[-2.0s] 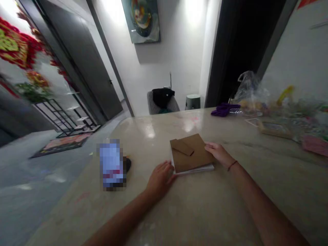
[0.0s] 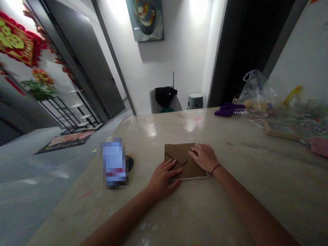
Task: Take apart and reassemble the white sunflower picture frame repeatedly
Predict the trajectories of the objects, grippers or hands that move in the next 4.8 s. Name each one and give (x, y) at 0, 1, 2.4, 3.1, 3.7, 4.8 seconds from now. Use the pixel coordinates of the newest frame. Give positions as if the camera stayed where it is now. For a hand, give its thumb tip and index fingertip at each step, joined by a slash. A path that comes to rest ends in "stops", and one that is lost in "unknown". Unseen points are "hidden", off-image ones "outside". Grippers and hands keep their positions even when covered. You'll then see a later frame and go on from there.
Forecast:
white picture frame: (188, 177) (189, 181) (177, 149) (178, 149) (181, 146) (186, 159)
brown backing board with stand: (185, 161) (185, 164) (177, 146) (177, 147) (180, 143) hidden
left hand: (180, 182)/(182, 170) (182, 182)/(177, 163) (164, 164)/(169, 155) (155, 157)/(150, 144) (169, 165)/(168, 166) (166, 160)/(165, 151)
right hand: (190, 153)/(191, 151) (185, 155)/(183, 149) (189, 158)/(189, 150) (207, 151)/(206, 137) (187, 150)/(191, 147) (197, 153)/(197, 148)

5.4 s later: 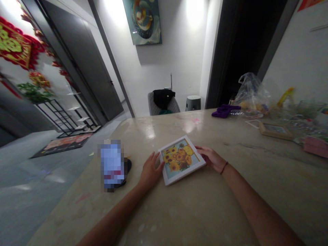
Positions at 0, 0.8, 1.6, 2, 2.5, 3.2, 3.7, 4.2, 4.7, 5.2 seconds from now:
white picture frame: (181, 160) (182, 148) (176, 151) (176, 151) (175, 144) (175, 153) (175, 153) (169, 145) (170, 154) (171, 157)
brown backing board with stand: hidden hidden hidden hidden hidden hidden hidden (174, 145) (172, 153) (171, 154)
sunflower print: (180, 159) (182, 147) (176, 150) (176, 150) (175, 143) (176, 152) (175, 152) hidden hidden hidden
left hand: (163, 163)/(160, 154) (164, 163)/(163, 154) (153, 156)/(152, 172) (161, 161)/(157, 156) (162, 163)/(157, 152) (165, 169)/(172, 158) (165, 170)/(173, 160) (163, 166)/(163, 161) (172, 169)/(169, 165) (153, 156)/(162, 160)
right hand: (197, 151)/(193, 151) (191, 153)/(191, 158) (197, 144)/(202, 163) (192, 153)/(195, 158) (190, 155)/(191, 147) (186, 153)/(183, 151) (189, 151)/(182, 150) (185, 155)/(193, 138) (175, 167)/(176, 149) (182, 177)/(175, 154)

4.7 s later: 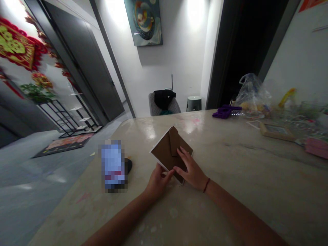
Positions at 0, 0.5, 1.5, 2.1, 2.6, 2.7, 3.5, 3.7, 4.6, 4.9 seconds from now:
white picture frame: (171, 154) (171, 157) (175, 158) (170, 162) (173, 160) (173, 160) (180, 156) (178, 156) (178, 158) (179, 164)
brown backing board with stand: (173, 153) (172, 154) (175, 155) (170, 159) (173, 157) (173, 156) (180, 154) (178, 154) (179, 152) (180, 152)
left hand: (173, 170)/(169, 166) (153, 157)/(162, 160) (161, 160)/(164, 169) (161, 169)/(165, 167) (163, 167)/(166, 163) (163, 165)/(165, 162) (170, 169)/(153, 156) (165, 164)/(150, 152) (165, 163)/(160, 160) (169, 167)/(162, 160)
right hand: (175, 167)/(176, 149) (182, 178)/(175, 154) (176, 170)/(177, 156) (177, 175)/(178, 157) (179, 169)/(179, 155) (180, 168)/(179, 155) (171, 174)/(165, 166) (174, 176)/(165, 168) (182, 164)/(175, 156) (185, 164)/(175, 159)

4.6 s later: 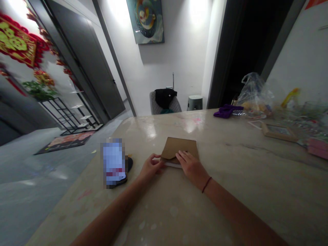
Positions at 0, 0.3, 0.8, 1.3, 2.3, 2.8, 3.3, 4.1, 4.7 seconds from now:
white picture frame: (178, 157) (180, 163) (175, 145) (167, 147) (176, 157) (176, 156) (175, 153) (171, 152) (169, 155)
brown backing board with stand: (180, 150) (181, 151) (177, 157) (182, 154) (204, 152) (216, 153) (219, 153) stops
sunflower print: hidden hidden hidden (165, 145) (175, 155) (176, 155) (174, 153) (171, 151) (168, 154)
left hand: (166, 161)/(161, 159) (169, 166)/(163, 159) (161, 167)/(161, 153) (170, 172)/(170, 162) (172, 172)/(169, 162) (171, 172)/(166, 159) (166, 169)/(159, 155) (154, 164)/(156, 154) (150, 157)/(142, 150)
right hand: (182, 163)/(175, 155) (185, 163)/(176, 157) (179, 169)/(171, 164) (199, 160)/(188, 154) (215, 150)/(214, 145) (224, 147)/(223, 139) (195, 163)/(186, 157) (190, 161)/(186, 160) (177, 172)/(176, 168)

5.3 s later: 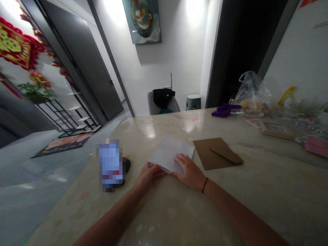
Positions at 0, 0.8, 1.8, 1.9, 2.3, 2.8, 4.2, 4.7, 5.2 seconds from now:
white picture frame: (171, 156) (171, 158) (177, 161) stops
sunflower print: (172, 153) (173, 152) (169, 155) (165, 153) (171, 166) (178, 144) (172, 144) (172, 147) (172, 151)
left hand: (162, 166)/(159, 161) (163, 162)/(161, 160) (162, 160)/(167, 165) (162, 161)/(164, 165) (162, 168)/(162, 162) (165, 164)/(166, 160) (163, 161)/(162, 164) (174, 169)/(173, 165) (161, 160)/(164, 159)
right hand: (172, 174)/(174, 159) (172, 165)/(173, 159) (171, 171)/(165, 167) (167, 175)/(163, 170) (189, 149)/(190, 140) (191, 148)/(192, 144) (179, 164)/(173, 150) unknown

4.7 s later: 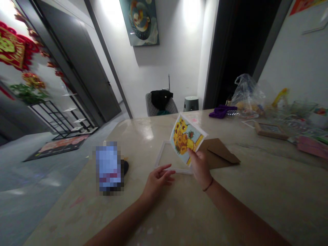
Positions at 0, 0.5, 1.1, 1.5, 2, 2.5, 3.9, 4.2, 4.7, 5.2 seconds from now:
white picture frame: (174, 158) (174, 158) (175, 161) (175, 160) (177, 161) (174, 159) (177, 158) (175, 161) (179, 165) (181, 178)
brown backing board with stand: (216, 153) (216, 153) (216, 153) (216, 153) (216, 153) (216, 153) (215, 149) (206, 140) (189, 146) (179, 162)
sunflower print: (170, 149) (170, 152) (178, 140) (179, 138) (176, 151) (173, 156) (177, 157) (175, 159) (174, 163) hidden
left hand: (172, 170)/(172, 166) (160, 161)/(162, 161) (161, 165)/(160, 160) (165, 173)/(157, 174) (161, 166)/(158, 158) (169, 174)/(165, 160) (167, 172)/(162, 160) (168, 173)/(163, 156) (171, 177)/(163, 154) (174, 180)/(168, 163)

